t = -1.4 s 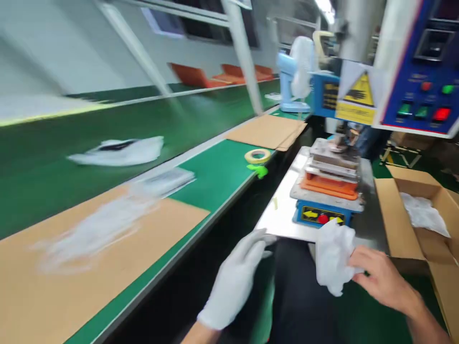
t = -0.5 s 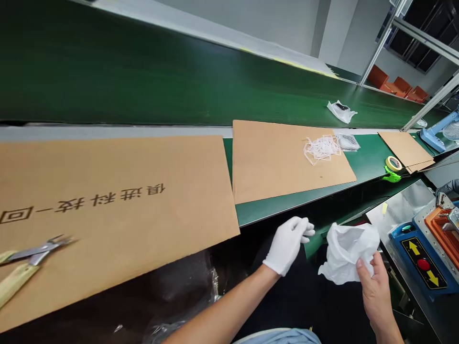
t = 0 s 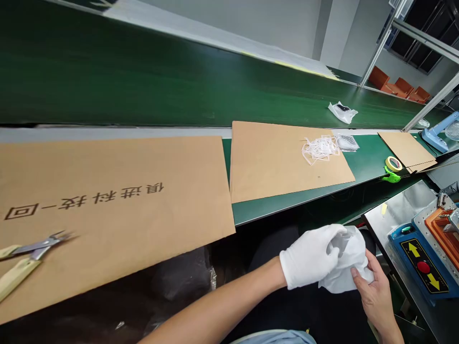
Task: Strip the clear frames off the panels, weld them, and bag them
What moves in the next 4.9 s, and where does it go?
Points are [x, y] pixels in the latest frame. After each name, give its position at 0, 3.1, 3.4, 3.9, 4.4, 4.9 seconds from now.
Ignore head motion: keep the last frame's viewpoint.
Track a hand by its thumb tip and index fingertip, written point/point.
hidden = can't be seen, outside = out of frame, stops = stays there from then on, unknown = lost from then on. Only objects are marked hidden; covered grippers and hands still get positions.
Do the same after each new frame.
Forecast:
thin white gasket frame: hidden hidden hidden [322, 123] [320, 172] [322, 176]
left hand: [338, 250]/[348, 242] [253, 185]/[255, 196] [303, 145]/[308, 143] [322, 119]/[317, 127] [319, 182]/[316, 179] [303, 160]/[307, 165]
right hand: [353, 267]/[357, 246] [285, 176]/[283, 174] [308, 183]/[304, 171] [326, 183]/[320, 181] [327, 164]/[314, 168] [330, 162]/[316, 167]

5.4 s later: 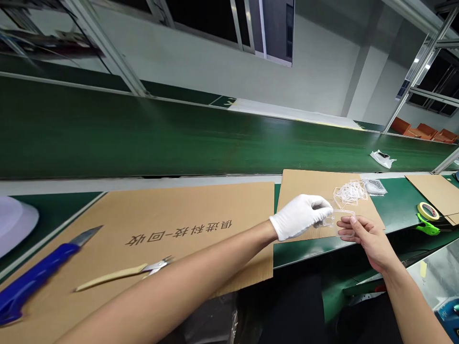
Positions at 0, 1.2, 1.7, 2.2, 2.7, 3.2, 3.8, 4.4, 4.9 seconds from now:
thin white gasket frame: [343, 218] [334, 225] [322, 208] stops
left hand: [332, 212]/[330, 218] [326, 221]/[327, 216] [315, 199]/[317, 196] [315, 199]/[317, 197] [314, 200]/[316, 197] [314, 201]/[317, 198] [315, 197]/[316, 194] [315, 198]/[315, 199] [314, 196]/[314, 201]
right hand: [351, 216]/[340, 221] [347, 224]/[345, 226] [331, 203]/[333, 204] [330, 204]/[334, 204] [329, 204]/[334, 203] [327, 212]/[333, 208] [330, 208]/[335, 205] [329, 199]/[330, 200] [329, 196]/[330, 202]

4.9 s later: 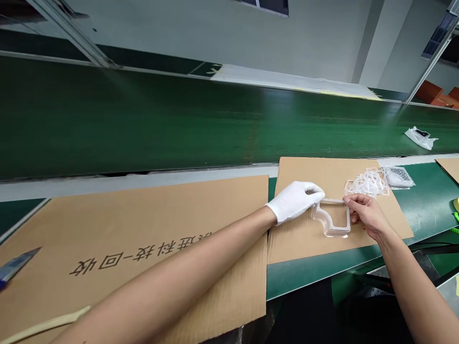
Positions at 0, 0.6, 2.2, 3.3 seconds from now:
left hand: [323, 196]/[323, 202] [322, 197]/[322, 203] [323, 200]/[325, 202] [377, 192]/[371, 189]
right hand: [344, 197]/[345, 203] [334, 201]/[337, 202] [347, 203]/[350, 198] [401, 302]/[388, 287]

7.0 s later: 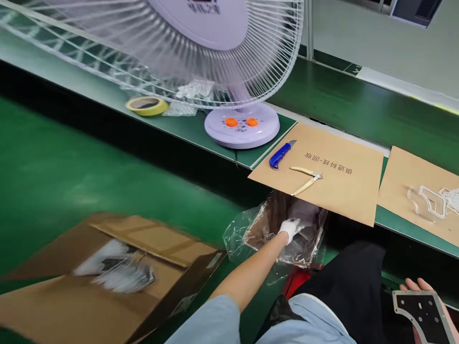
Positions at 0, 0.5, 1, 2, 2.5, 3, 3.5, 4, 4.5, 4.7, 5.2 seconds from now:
clear plastic housing: [427, 204] [427, 204] [427, 204] [421, 214] [420, 214] [419, 211] [420, 210] hidden hidden hidden hidden
black panel with silver rim: hidden [423, 299] [439, 245] [422, 206] [417, 206] [418, 204] [420, 204] hidden hidden hidden hidden
left hand: [309, 213]/[308, 214] [353, 260]/[354, 252] [442, 243]/[441, 238] [424, 204]/[417, 204] [415, 203]/[415, 200] [421, 195]/[416, 195] [425, 195]/[417, 197] unknown

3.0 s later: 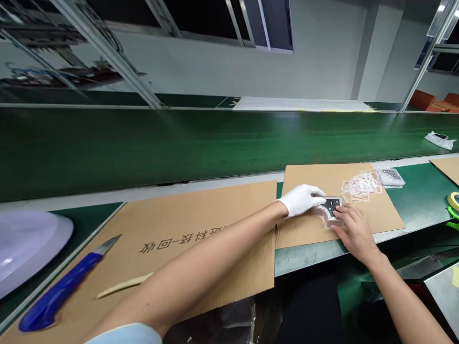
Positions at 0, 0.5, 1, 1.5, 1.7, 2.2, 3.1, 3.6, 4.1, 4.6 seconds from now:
right hand: [335, 224]/[334, 209] [336, 223]/[333, 214] [423, 290]/[420, 272] outside outside outside outside outside outside outside

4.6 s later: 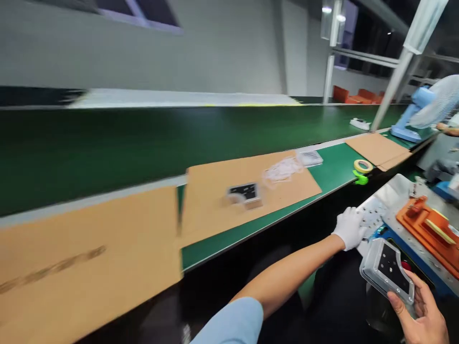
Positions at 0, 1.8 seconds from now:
clear housing with black panel: [389, 270] [196, 327]
left hand: [368, 230]/[365, 218] outside/[188, 296]
right hand: [392, 291]/[403, 270] [213, 335]/[205, 305]

